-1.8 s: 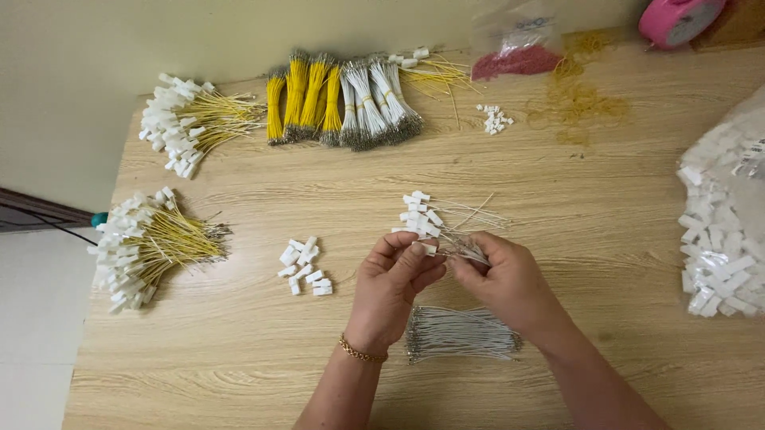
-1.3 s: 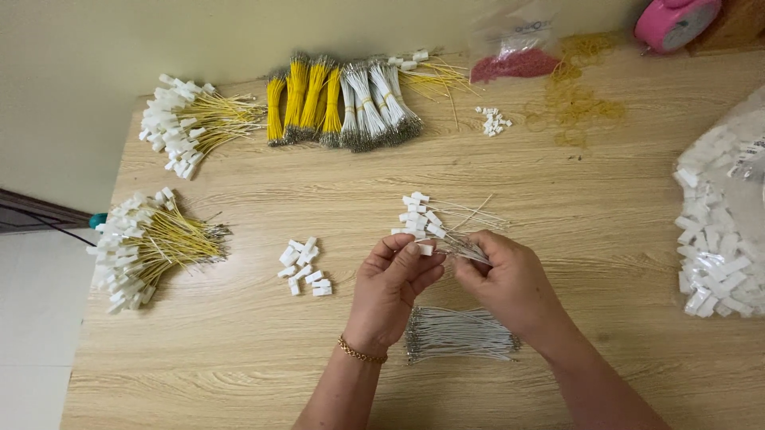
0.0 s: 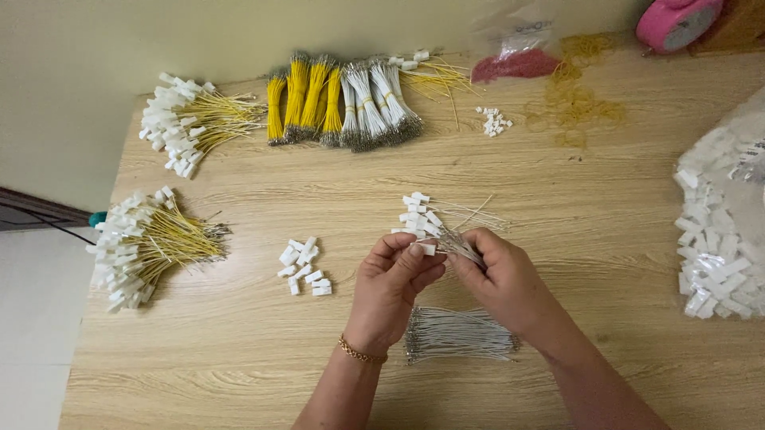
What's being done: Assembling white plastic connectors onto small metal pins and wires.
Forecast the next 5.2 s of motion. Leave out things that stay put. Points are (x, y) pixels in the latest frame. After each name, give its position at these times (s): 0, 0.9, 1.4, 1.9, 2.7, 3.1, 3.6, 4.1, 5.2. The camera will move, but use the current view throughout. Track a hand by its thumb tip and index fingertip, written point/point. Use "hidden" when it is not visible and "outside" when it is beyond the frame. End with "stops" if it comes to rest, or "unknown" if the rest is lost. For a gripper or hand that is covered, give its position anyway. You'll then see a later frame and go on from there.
bunch of white wires with metal pins: (461, 246) (464, 240) (456, 249) (502, 218) (471, 240) (468, 253) (462, 256) (457, 249) (489, 214)
left hand: (414, 248)/(415, 239) (412, 248)/(413, 239) (418, 249)/(418, 241) (395, 239)/(383, 225) (396, 245)/(405, 237) (403, 238)/(406, 229) (407, 246)/(408, 235) (411, 248)/(410, 239) (330, 283)/(319, 270)
right hand: (454, 260)/(455, 252) (457, 243)/(459, 252) (446, 260)/(450, 252) (486, 217)/(475, 219) (454, 257)/(455, 263) (454, 264)/(456, 269) (449, 268)/(454, 268) (447, 264)/(451, 258) (480, 229)/(476, 207)

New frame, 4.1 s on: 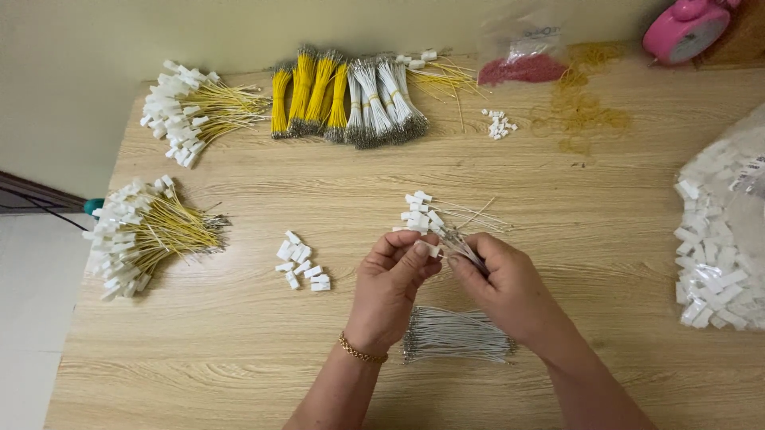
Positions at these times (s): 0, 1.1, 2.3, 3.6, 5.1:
bunch of white wires with metal pins: (464, 250) (496, 215) (480, 245) (479, 245) (552, 221)
white plastic connector: hidden hidden hidden (431, 242) (410, 234)
left hand: (417, 247)/(417, 238) (332, 280)/(321, 266) (438, 245)/(447, 241) (417, 243)/(422, 232) (417, 240)/(419, 224)
right hand: (453, 264)/(457, 259) (487, 230)/(484, 209) (462, 257)/(460, 255) (464, 254)/(461, 253) (543, 214)/(530, 199)

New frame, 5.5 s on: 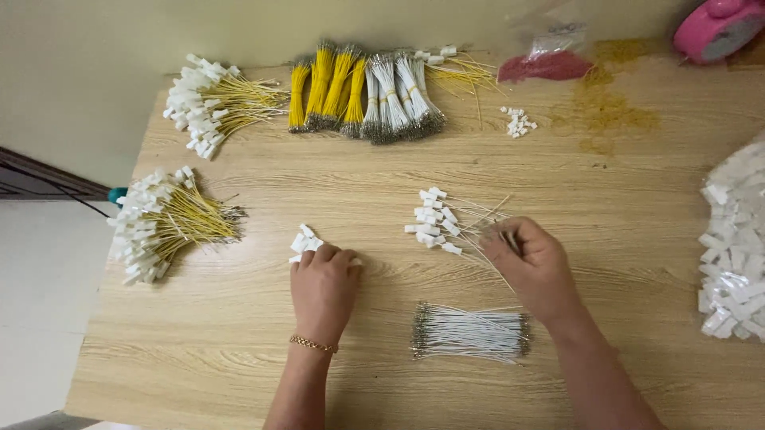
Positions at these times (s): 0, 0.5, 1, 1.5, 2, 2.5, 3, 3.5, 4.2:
bunch of white wires with metal pins: (507, 239) (488, 234) (492, 240) (491, 244) (491, 245) (491, 252) (478, 244) (511, 230) (491, 242)
white plastic connector: (355, 260) (381, 253) (412, 244) (448, 233) (445, 234) (457, 244) (451, 241) (424, 236) hidden
white plastic connector: (335, 282) (335, 282) (335, 282) (335, 282) (335, 282) (335, 282) (335, 282) (335, 282) (354, 267)
left hand: (357, 262)/(350, 253) (445, 244)/(449, 231) (457, 237)/(465, 237) (442, 239)/(448, 224) (431, 231)/(438, 217) (442, 239)/(444, 235) (443, 240)/(443, 236) (433, 235)/(426, 220) (357, 271)/(351, 263)
right hand: (491, 237)/(498, 246) (481, 243)/(473, 252) (474, 249)/(472, 244) (475, 250)/(470, 245) (475, 253)/(474, 242) (473, 253)/(475, 247) (468, 253)/(469, 251) (496, 230)/(484, 225) (479, 249)/(476, 252)

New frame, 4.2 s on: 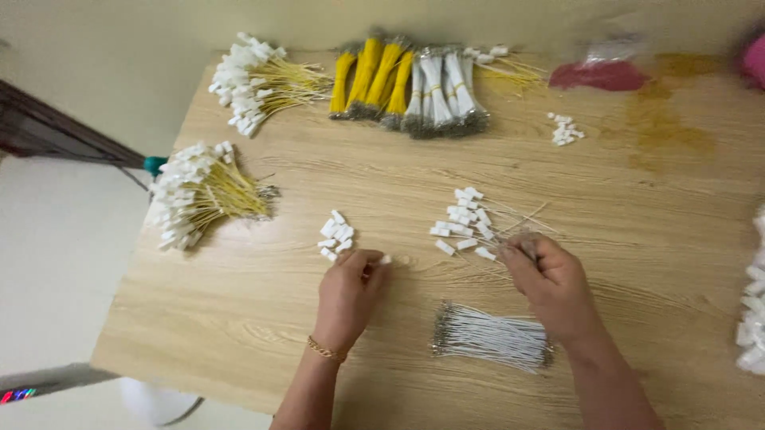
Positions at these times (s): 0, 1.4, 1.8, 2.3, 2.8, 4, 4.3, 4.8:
bunch of white wires with metal pins: (524, 248) (520, 247) (526, 258) (517, 265) (515, 263) (517, 251) (531, 255) (534, 257)
white plastic connector: (384, 259) hidden (472, 242) (478, 248) (483, 254) hidden hidden hidden
white plastic connector: (329, 254) (329, 254) (329, 254) (329, 254) (329, 254) hidden hidden (494, 249)
left hand: (385, 263)/(379, 255) (484, 246)/(489, 254) (461, 234)/(474, 224) (459, 234)/(466, 240) (471, 242)/(469, 244) (328, 257)/(315, 251) (342, 251)/(340, 236) (487, 252)/(490, 243)
right hand: (510, 255)/(506, 257) (518, 249)/(508, 260) (505, 265)/(504, 260) (497, 274)/(504, 274) (496, 271)/(498, 265) (508, 260)/(508, 256) stops

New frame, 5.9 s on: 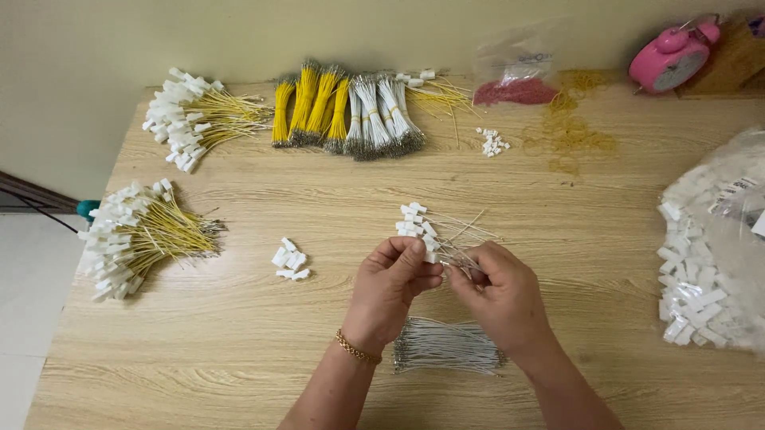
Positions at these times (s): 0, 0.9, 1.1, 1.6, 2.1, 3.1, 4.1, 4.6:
bunch of white wires with metal pins: (464, 263) (461, 265) (466, 266) (472, 252) (472, 259) (473, 266) (472, 262) (482, 241)
left hand: (412, 245)/(419, 248) (425, 252)/(427, 256) (434, 252)/(434, 255) (332, 261)/(323, 247) (355, 265)/(351, 262) (419, 245)/(431, 239) (435, 253)/(437, 246) (300, 268)/(279, 257)
right hand: (452, 274)/(459, 269) (448, 274)/(457, 276) (454, 271)/(461, 271) (466, 256)/(459, 251) (461, 267)/(459, 269) (463, 278)/(468, 272) (460, 265)/(465, 272) (473, 251)/(467, 251)

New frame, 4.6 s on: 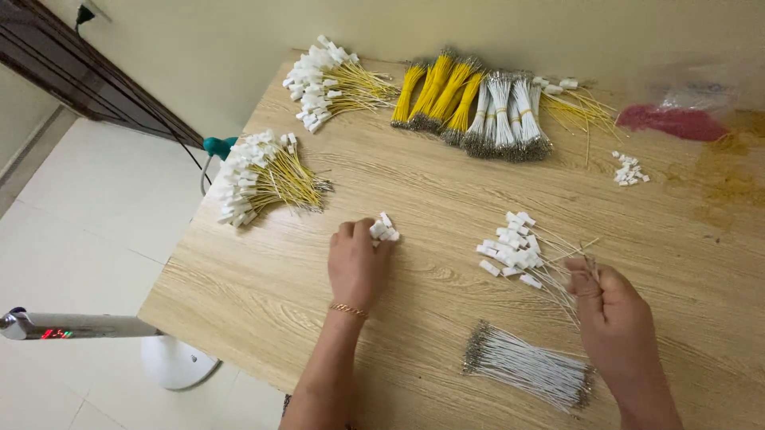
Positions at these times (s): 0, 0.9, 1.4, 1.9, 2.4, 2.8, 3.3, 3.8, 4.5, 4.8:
bunch of white wires with metal pins: (591, 268) (566, 278) (577, 282) (578, 285) (575, 287) (577, 282) (551, 274) (580, 267) (566, 284) (572, 280)
left hand: (388, 241)/(372, 226) (548, 273)/(549, 268) (548, 268)/(550, 274) (516, 239)/(521, 255) (522, 245)/(524, 261) (519, 242)/(521, 258) (517, 249)/(519, 258) (401, 237)/(403, 230) (543, 272)/(548, 269) (544, 269)/(549, 272)
right hand: (578, 275)/(567, 273) (559, 287)/(554, 291) (559, 287)/(557, 281) (560, 287)/(564, 286) (556, 287)/(567, 288) (558, 286)/(564, 288) (546, 279)/(546, 276) (574, 274)/(565, 262) (553, 289)/(553, 292) (556, 286)/(553, 284)

